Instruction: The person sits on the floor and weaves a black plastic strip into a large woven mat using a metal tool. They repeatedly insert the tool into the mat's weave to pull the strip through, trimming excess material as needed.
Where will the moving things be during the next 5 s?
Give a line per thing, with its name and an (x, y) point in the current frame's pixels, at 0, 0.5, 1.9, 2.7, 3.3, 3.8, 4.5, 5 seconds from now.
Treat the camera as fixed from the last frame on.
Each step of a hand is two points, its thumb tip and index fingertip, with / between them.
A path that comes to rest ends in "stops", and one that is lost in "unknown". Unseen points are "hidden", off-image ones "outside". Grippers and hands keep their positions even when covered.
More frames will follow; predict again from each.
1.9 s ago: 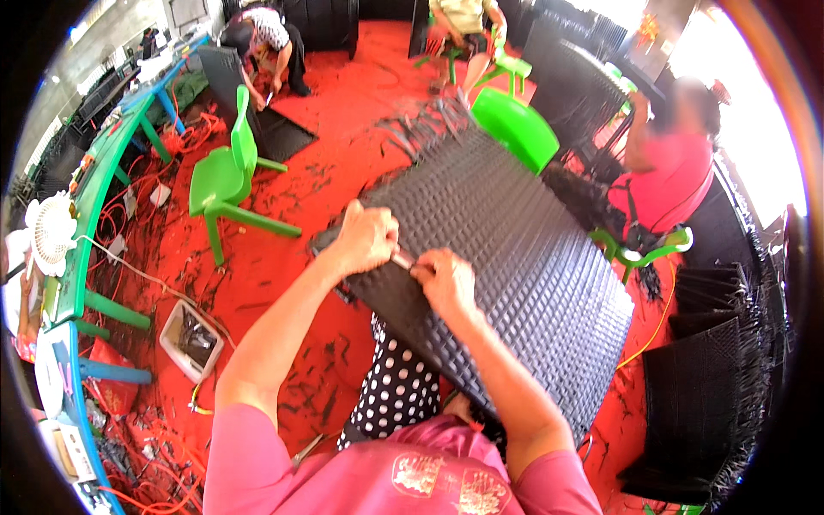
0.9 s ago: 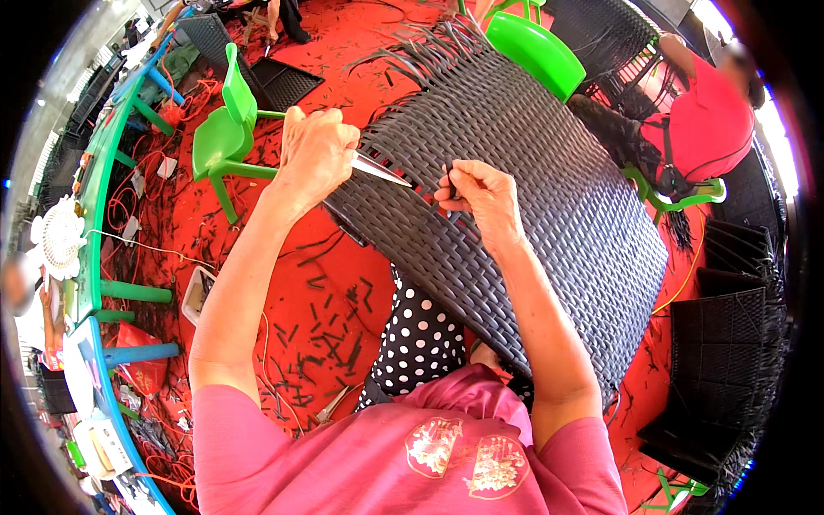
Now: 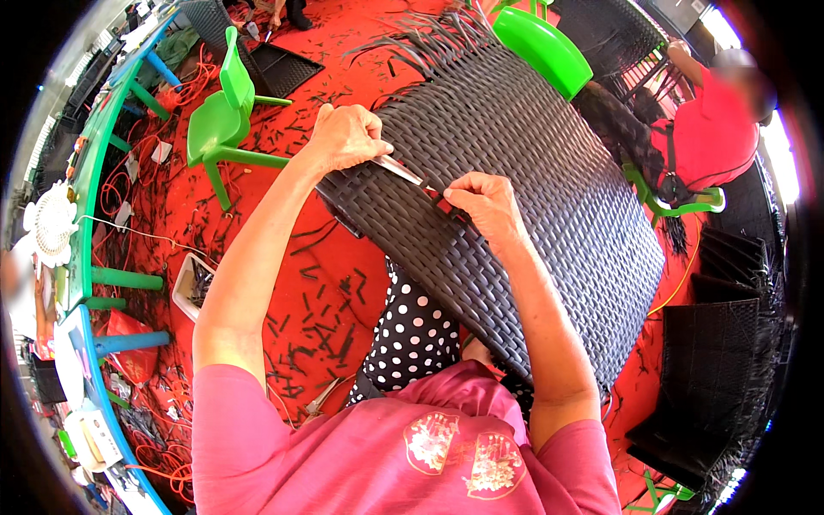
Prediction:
metal weaving tool: (398, 169) (401, 168) (402, 170) (395, 172) (385, 174) (388, 179) (341, 156) (352, 149)
black plastic strip: (448, 200) (438, 200) (431, 196) (427, 187) (406, 177) (408, 185) (439, 191) (443, 197)
left hand: (386, 154)/(366, 153) (389, 155)/(369, 149) (392, 158)/(373, 154) (378, 169)/(370, 160) (373, 169)/(365, 162) (375, 177)/(367, 166) (310, 154)/(307, 151) (325, 127)/(320, 135)
right hand: (449, 193)/(446, 196) (446, 200)/(447, 203) (434, 193)/(442, 198) (430, 193)/(436, 180) (416, 181)/(414, 169) (413, 183)/(415, 178) (438, 172)/(439, 173) (440, 175)/(437, 170)

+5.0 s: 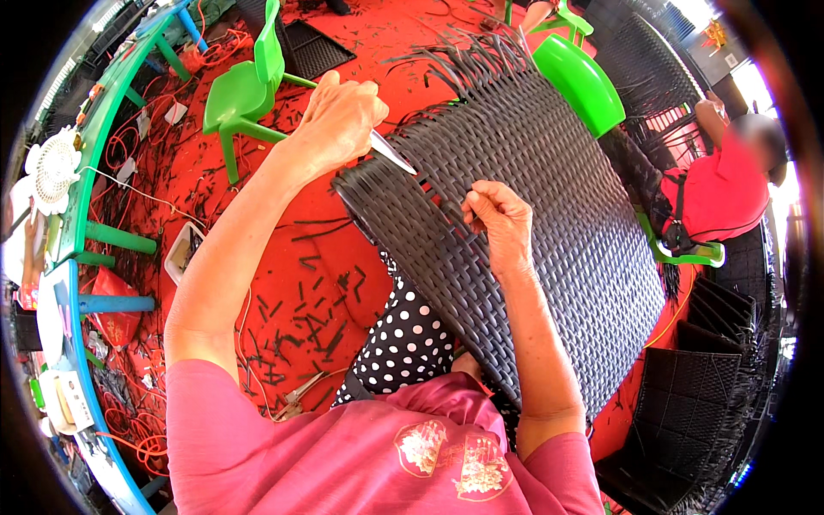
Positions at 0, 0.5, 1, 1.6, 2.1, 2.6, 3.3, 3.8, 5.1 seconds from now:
black plastic strip: (471, 216) (476, 189) (468, 211) (448, 193) (437, 189) (432, 185) (439, 183) (439, 188) (463, 196)
left hand: (363, 122)/(357, 129) (359, 124)/(356, 127) (356, 121)/(353, 125) (373, 137)/(366, 137) (380, 152)/(366, 144) (383, 140)/(368, 129) (373, 142)/(357, 135) stops
right hand: (472, 194)/(468, 188) (481, 188)/(477, 182) (466, 199)/(463, 195) (457, 195)/(456, 188) (452, 194)/(451, 189) (450, 190)/(448, 184) (466, 195)/(467, 185) (451, 198)/(452, 187) (484, 185)/(488, 171)

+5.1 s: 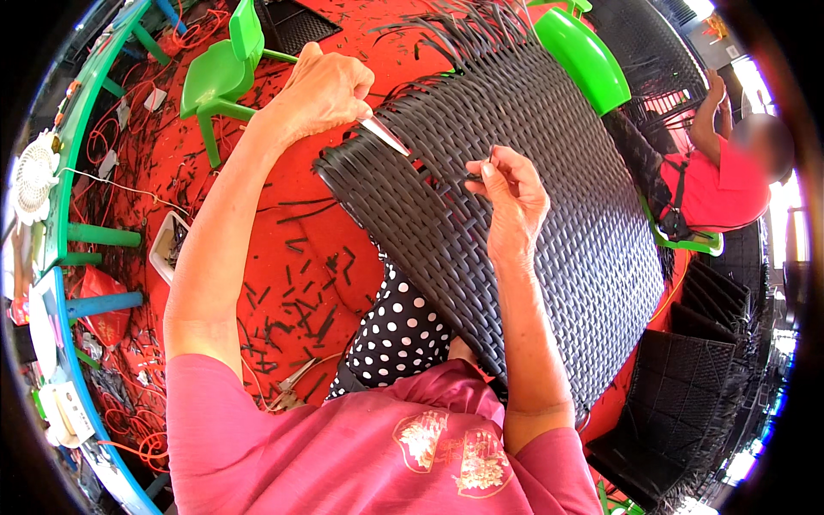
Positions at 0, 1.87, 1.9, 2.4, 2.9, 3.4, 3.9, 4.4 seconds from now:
metal weaving tool: (382, 133) (346, 190) (347, 190) (322, 196) (333, 193) (337, 196) (345, 197) (324, 177)
black plastic strip: (461, 178) (394, 132) (395, 133) (398, 137) (398, 137) (398, 137) (398, 137) (443, 172)
left hand: (359, 115)/(341, 105) (343, 202)/(367, 209) (344, 202)/(367, 209) (360, 210)/(362, 204) (363, 212)/(369, 212) (364, 211)/(368, 215) (373, 213)/(370, 218) (320, 212)/(325, 199)
right hand: (485, 166)/(490, 150) (400, 130)/(390, 130) (400, 130)/(390, 131) (476, 176)/(472, 153) (440, 250)/(459, 215) (441, 251)/(455, 216) (415, 141)/(423, 122) (454, 153)/(447, 146)

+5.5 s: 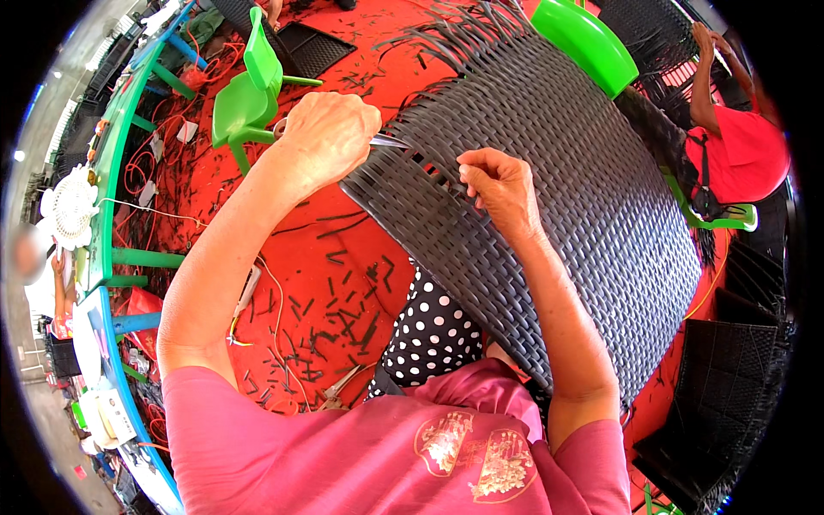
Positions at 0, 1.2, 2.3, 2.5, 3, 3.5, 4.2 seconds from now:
metal weaving tool: (381, 140) (409, 149) (406, 153) (403, 151) (386, 149) (357, 128) (376, 132)
black plastic strip: (460, 180) (442, 180) (438, 173) (435, 159) (421, 153) (425, 152) (431, 138)
left hand: (350, 136)/(352, 138) (389, 126)/(391, 132) (396, 152)/(385, 142) (389, 150)/(380, 142) (363, 143)/(357, 142) (330, 124)/(326, 128) (349, 122)/(345, 122)
right hand: (463, 169)/(458, 166) (450, 178)/(448, 178) (447, 177)/(446, 168) (434, 160)/(432, 147) (418, 144)/(422, 141) (436, 130)/(431, 129) (437, 135)/(429, 131)

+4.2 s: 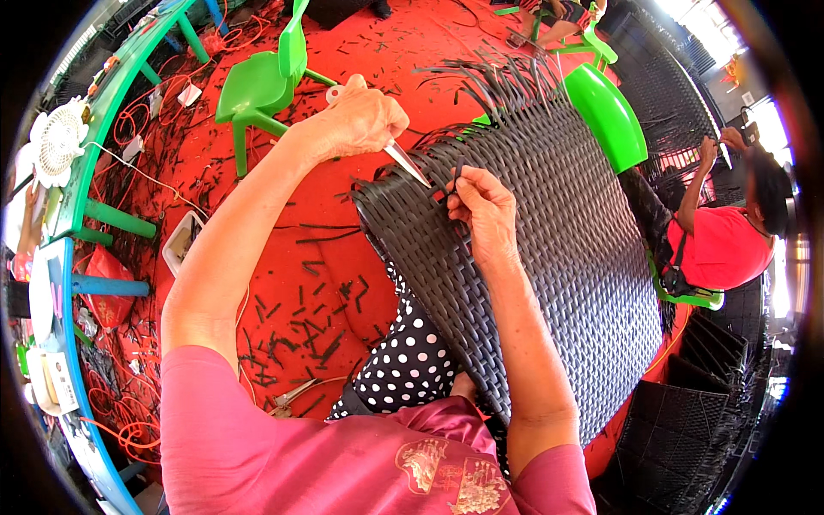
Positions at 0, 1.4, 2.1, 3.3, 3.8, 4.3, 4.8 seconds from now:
metal weaving tool: (403, 160) (412, 161) (401, 153) (397, 148) (390, 152) (346, 101) (426, 133)
black plastic strip: (456, 180) (460, 186) (440, 183) (422, 168) (433, 177) (416, 168) (413, 166)
left hand: (379, 142)/(376, 140) (398, 147)/(390, 140) (388, 138)/(381, 135) (385, 132)/(375, 133) (374, 135)/(362, 136) (363, 125)/(369, 120) (422, 158)/(409, 162)
right hand: (464, 180)/(456, 173) (463, 180)/(462, 172) (454, 182)/(454, 182) (437, 168)/(444, 170) (445, 188)/(450, 181) (463, 223)/(465, 211) (417, 316)/(441, 266)

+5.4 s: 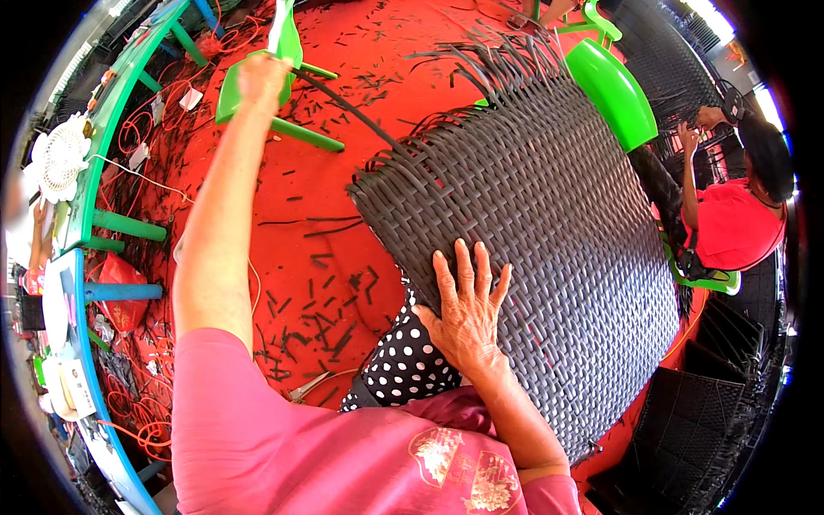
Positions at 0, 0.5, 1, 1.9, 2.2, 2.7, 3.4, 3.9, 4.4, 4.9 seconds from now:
metal weaving tool: (278, 31) (418, 109) (448, 126) (301, 105) (310, 94) (292, 83) (302, 94) (614, 328) (587, 435) (587, 436)
black plastic strip: (348, 109) (401, 152) (419, 152) (566, 401) (582, 440) (581, 438) (580, 444) (576, 446) (579, 447) (573, 442)
left hand: (292, 62)/(286, 67) (398, 148)/(398, 145) (419, 158)/(415, 149) (314, 114)/(305, 122) (314, 110)/(304, 119) (300, 99)/(293, 106) (287, 94)/(283, 105) (587, 358)/(587, 354) (571, 441)/(574, 437) (575, 440)/(577, 435)
right hand: (417, 310)/(439, 254) (420, 306)/(440, 252) (424, 302)/(446, 251) (574, 431)/(587, 428) (571, 445)/(578, 442) (576, 440)/(584, 436) (575, 443)/(581, 443) (566, 450)/(574, 449) (561, 449)/(572, 447) (564, 450)/(567, 436)

